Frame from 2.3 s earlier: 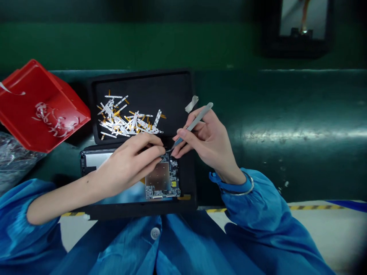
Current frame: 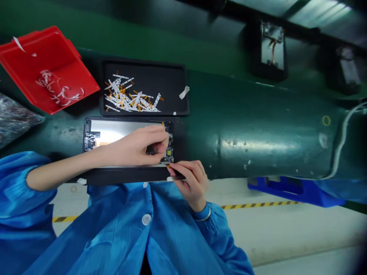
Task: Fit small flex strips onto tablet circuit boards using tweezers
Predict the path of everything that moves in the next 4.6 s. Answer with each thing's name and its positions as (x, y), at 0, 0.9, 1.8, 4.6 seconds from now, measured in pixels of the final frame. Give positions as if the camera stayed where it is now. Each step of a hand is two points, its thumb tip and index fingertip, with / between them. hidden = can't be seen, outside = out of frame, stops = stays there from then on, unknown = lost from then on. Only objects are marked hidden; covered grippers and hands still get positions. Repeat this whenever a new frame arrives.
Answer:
metal tweezers: (177, 176) (174, 180) (172, 179) (249, 123)
open tablet in black holder: (130, 149) (130, 149) (130, 149) (215, 11)
left hand: (159, 153)/(159, 155) (161, 153)/(159, 157) (162, 154)/(158, 158) (203, 43)/(200, 46)
right hand: (172, 166)/(167, 164) (171, 170)/(163, 170) (172, 168)/(165, 167) (234, 124)/(234, 126)

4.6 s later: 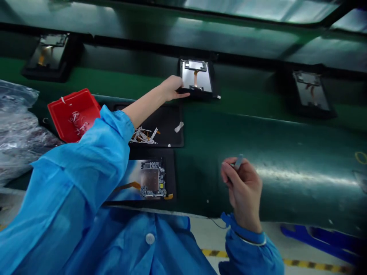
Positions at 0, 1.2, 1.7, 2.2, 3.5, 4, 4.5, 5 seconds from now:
metal tweezers: (237, 163) (163, 136) (156, 136) (170, 132) (161, 162) (177, 141) (173, 143) (173, 143)
open tablet in black holder: (196, 77) (251, 104) stops
white flex strip with orange tab: hidden (149, 135) (142, 132) (146, 136) (152, 157) (156, 158) stops
left hand: (194, 91)/(194, 91) (137, 119)/(136, 121) (142, 129)/(134, 136) (141, 142)/(139, 147) (140, 162)/(150, 159) (143, 163)/(158, 158) (151, 163)/(159, 158) (143, 172)/(152, 164)
right hand: (223, 162)/(225, 164) (154, 137)/(155, 139) (145, 135)/(143, 128) (149, 140)/(152, 138) (161, 159)/(157, 162) (173, 140)/(171, 149) (162, 147)/(170, 145) (163, 146)/(173, 144)

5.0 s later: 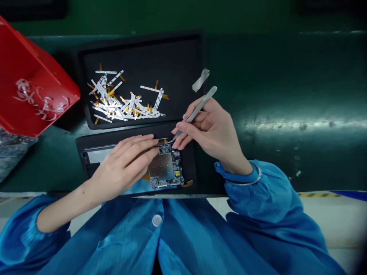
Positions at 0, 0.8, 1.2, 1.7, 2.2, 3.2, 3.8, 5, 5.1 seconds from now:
metal tweezers: (193, 115) (196, 115) (195, 117) (288, 191) (205, 203) (195, 202) (185, 203) (174, 198) (174, 197)
open tablet in black holder: (136, 162) (136, 162) (136, 162) (135, 159) (132, 162) (129, 170) stops
left hand: (148, 162)/(159, 151) (150, 159)/(164, 148) (144, 156)/(163, 149) (170, 180)/(168, 169) (178, 185)/(172, 178) (175, 181)/(174, 180) (175, 180)/(174, 179) (176, 178)/(177, 178) (175, 177)/(177, 177)
right hand: (174, 124)/(190, 117) (173, 128)/(188, 119) (174, 127)/(190, 119) (256, 182)/(234, 187) (195, 197)/(193, 195) (186, 194)/(179, 191) (184, 196)/(176, 192) (179, 196)/(177, 189) (179, 195)/(177, 189)

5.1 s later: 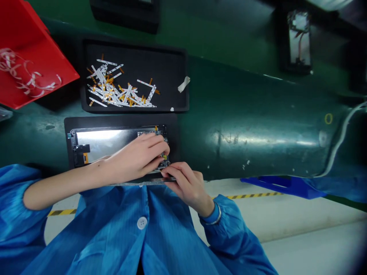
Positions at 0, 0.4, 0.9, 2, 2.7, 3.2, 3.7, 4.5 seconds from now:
metal tweezers: (161, 180) (160, 176) (161, 176) (163, 177) (166, 174) (168, 174) (177, 174) (246, 117)
open tablet in black holder: (122, 150) (122, 150) (122, 150) (122, 150) (122, 150) (122, 150) (127, 144) (125, 152)
left hand: (164, 157)/(165, 159) (163, 156)/(165, 159) (163, 156)/(165, 160) (164, 156)/(165, 160) (164, 156)/(166, 159) (164, 157)/(164, 161) (156, 172)/(163, 172) (94, 145)/(95, 113)
right hand: (166, 176)/(164, 173) (168, 172)/(163, 171) (166, 176)/(163, 172) (167, 178)/(163, 173) (167, 176)/(164, 173) (167, 174)/(165, 171) (168, 173)/(175, 173) (247, 100)/(244, 111)

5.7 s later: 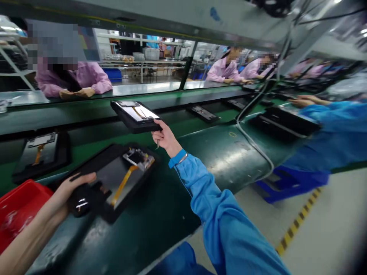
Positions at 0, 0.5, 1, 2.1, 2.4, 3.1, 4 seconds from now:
metal tweezers: (158, 144) (176, 155) hidden hidden (107, 192) (118, 207) hidden
open tablet in black holder: (115, 180) (136, 155) (155, 133) stops
open tablet in black holder: (136, 115) (147, 113) hidden (116, 269) stops
white flex strip with orange tab: hidden hidden hidden (103, 180) (95, 194) (97, 230) (119, 216)
left hand: (96, 173)/(99, 176) (146, 121)/(152, 123) unknown
right hand: (155, 120)/(155, 124) (168, 126)/(180, 136) (131, 173)/(128, 162) (103, 182)/(105, 181) (83, 199)/(96, 194) (104, 220)/(103, 226) (130, 209)/(125, 217)

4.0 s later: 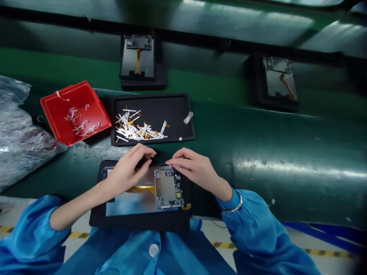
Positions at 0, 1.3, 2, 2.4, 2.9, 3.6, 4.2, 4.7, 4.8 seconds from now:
white flex strip with orange tab: (161, 163) (172, 163) (174, 166) (174, 164) (176, 163) (175, 162) (176, 163) (172, 163) (172, 162)
left hand: (150, 159)/(155, 158) (165, 167)/(174, 159) (163, 163)/(172, 165) (169, 165)/(176, 156) (172, 163)/(175, 158) (173, 162)/(171, 160) (175, 165)/(170, 165) (173, 170)/(167, 169) (168, 176)/(169, 173)
right hand: (174, 163)/(165, 166) (191, 148)/(197, 144) (189, 148)/(195, 147) (190, 148)/(194, 147) (187, 150)/(194, 148) stops

